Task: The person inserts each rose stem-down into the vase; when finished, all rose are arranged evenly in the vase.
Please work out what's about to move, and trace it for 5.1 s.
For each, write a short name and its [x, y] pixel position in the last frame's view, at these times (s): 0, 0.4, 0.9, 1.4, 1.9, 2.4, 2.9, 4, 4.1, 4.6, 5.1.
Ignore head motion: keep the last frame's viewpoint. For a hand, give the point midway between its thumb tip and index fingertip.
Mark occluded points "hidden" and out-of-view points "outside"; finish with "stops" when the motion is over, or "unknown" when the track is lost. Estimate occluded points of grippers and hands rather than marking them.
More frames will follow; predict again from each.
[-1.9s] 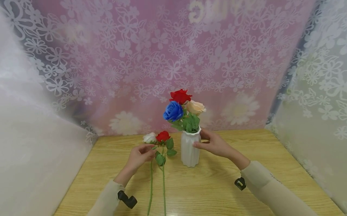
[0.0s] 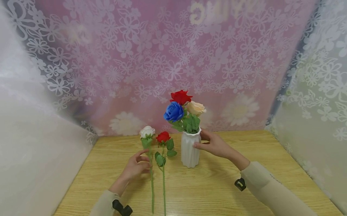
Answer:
white rose: [147, 133] [141, 124] [137, 115] [132, 107] [116, 95] [103, 83] [108, 81] [133, 92] [134, 92] [142, 99] [155, 97]
left hand: [153, 156] [151, 150] [149, 143] [150, 136] [146, 122] [146, 106] [153, 105] [172, 115] [173, 115] [175, 117] [183, 118]

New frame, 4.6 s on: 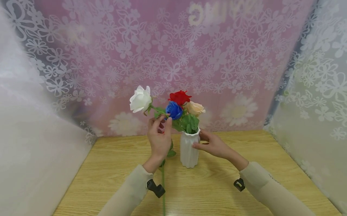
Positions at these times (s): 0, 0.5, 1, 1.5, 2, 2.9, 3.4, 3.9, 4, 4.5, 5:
white rose: [141, 100] [155, 97] [166, 105] [172, 100] [170, 100] [176, 104] [176, 105] [173, 108] stops
left hand: [174, 117] [182, 119] [188, 124] [186, 124] [186, 123] [189, 127] [189, 127] [187, 129] [185, 129] [169, 135] [165, 149]

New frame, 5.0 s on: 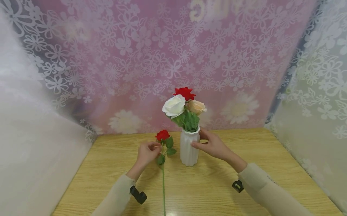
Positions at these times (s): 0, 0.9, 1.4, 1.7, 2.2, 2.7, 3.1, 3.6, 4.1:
red rose: [163, 136] [162, 135] [155, 134] [148, 127] [142, 112] [115, 99] [91, 93] [78, 88] [95, 77]
left hand: [166, 147] [168, 162] [164, 157] [162, 151] [159, 141] [148, 125] [141, 114] [142, 108] [158, 105]

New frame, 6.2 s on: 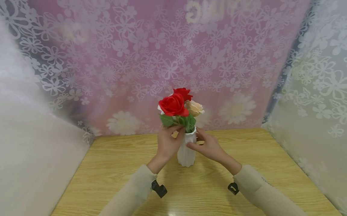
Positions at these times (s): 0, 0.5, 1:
left hand: [188, 128] [181, 124] [186, 122]

